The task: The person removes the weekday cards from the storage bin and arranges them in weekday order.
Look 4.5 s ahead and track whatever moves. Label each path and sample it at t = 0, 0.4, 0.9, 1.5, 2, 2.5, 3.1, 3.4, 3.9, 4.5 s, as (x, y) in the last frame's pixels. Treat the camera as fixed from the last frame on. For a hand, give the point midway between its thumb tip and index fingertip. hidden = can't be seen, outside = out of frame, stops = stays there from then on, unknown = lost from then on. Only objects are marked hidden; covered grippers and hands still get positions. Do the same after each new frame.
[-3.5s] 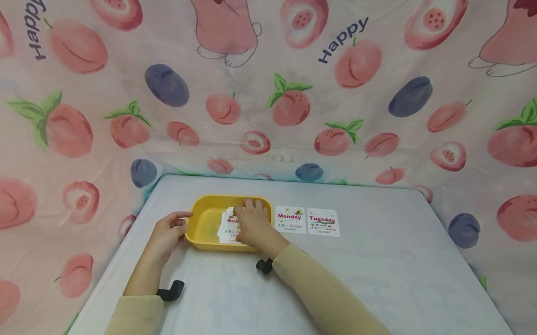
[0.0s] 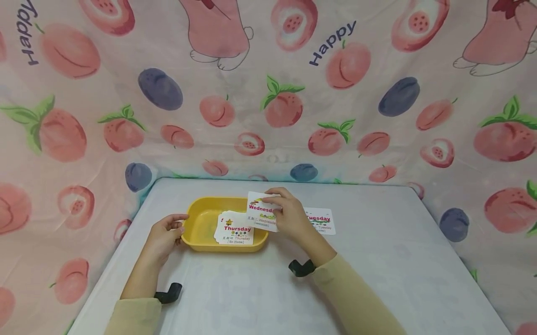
Wednesday card: (263, 211) (274, 212) (296, 216) (322, 219) (340, 223) (349, 221) stops
right hand: (268, 205) (281, 206) (303, 209) (329, 212) (347, 214) (355, 212) stops

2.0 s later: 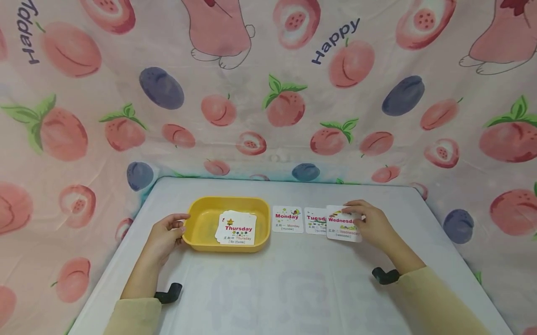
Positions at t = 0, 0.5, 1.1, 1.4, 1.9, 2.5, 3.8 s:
Wednesday card: (342, 223) (351, 222) stops
right hand: (349, 215) (357, 213) (359, 215) (357, 217) (355, 216) (356, 215) (340, 201)

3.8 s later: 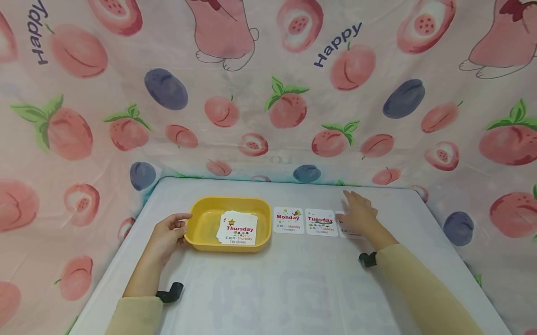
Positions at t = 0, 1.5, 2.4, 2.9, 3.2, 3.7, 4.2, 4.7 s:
right hand: (341, 203) (288, 195) (253, 204) (242, 212) (236, 215) (230, 220) (233, 223) (237, 226)

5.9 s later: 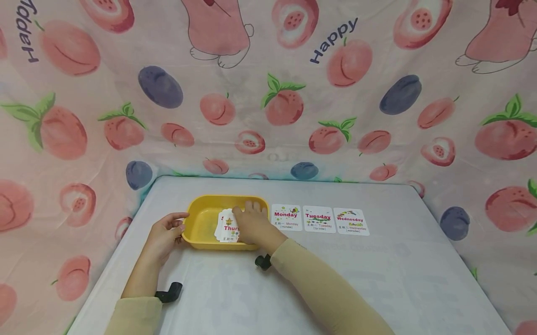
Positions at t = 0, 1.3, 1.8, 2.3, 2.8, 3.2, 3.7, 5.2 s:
Thursday card: (238, 227) (237, 227) (236, 226) (234, 226) (232, 226) (231, 225) (235, 221) (271, 221)
right hand: (237, 226) (236, 222) (239, 219) (238, 217) (237, 218) (238, 217) (242, 211) (280, 212)

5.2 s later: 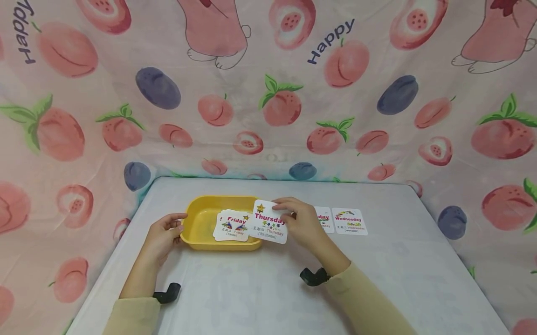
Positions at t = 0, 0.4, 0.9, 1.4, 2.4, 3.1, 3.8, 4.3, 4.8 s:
Thursday card: (269, 221) (281, 231) (288, 241) (287, 248) stops
right hand: (279, 212) (289, 221) (295, 230) (291, 237) (291, 241) (292, 240) (291, 240) (289, 237) (285, 232)

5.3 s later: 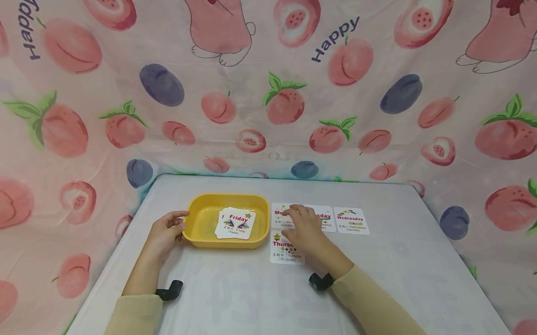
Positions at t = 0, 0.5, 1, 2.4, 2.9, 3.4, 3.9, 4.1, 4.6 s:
right hand: (283, 222) (275, 212) (263, 209) (235, 214) (232, 216) (233, 217) (238, 221) stops

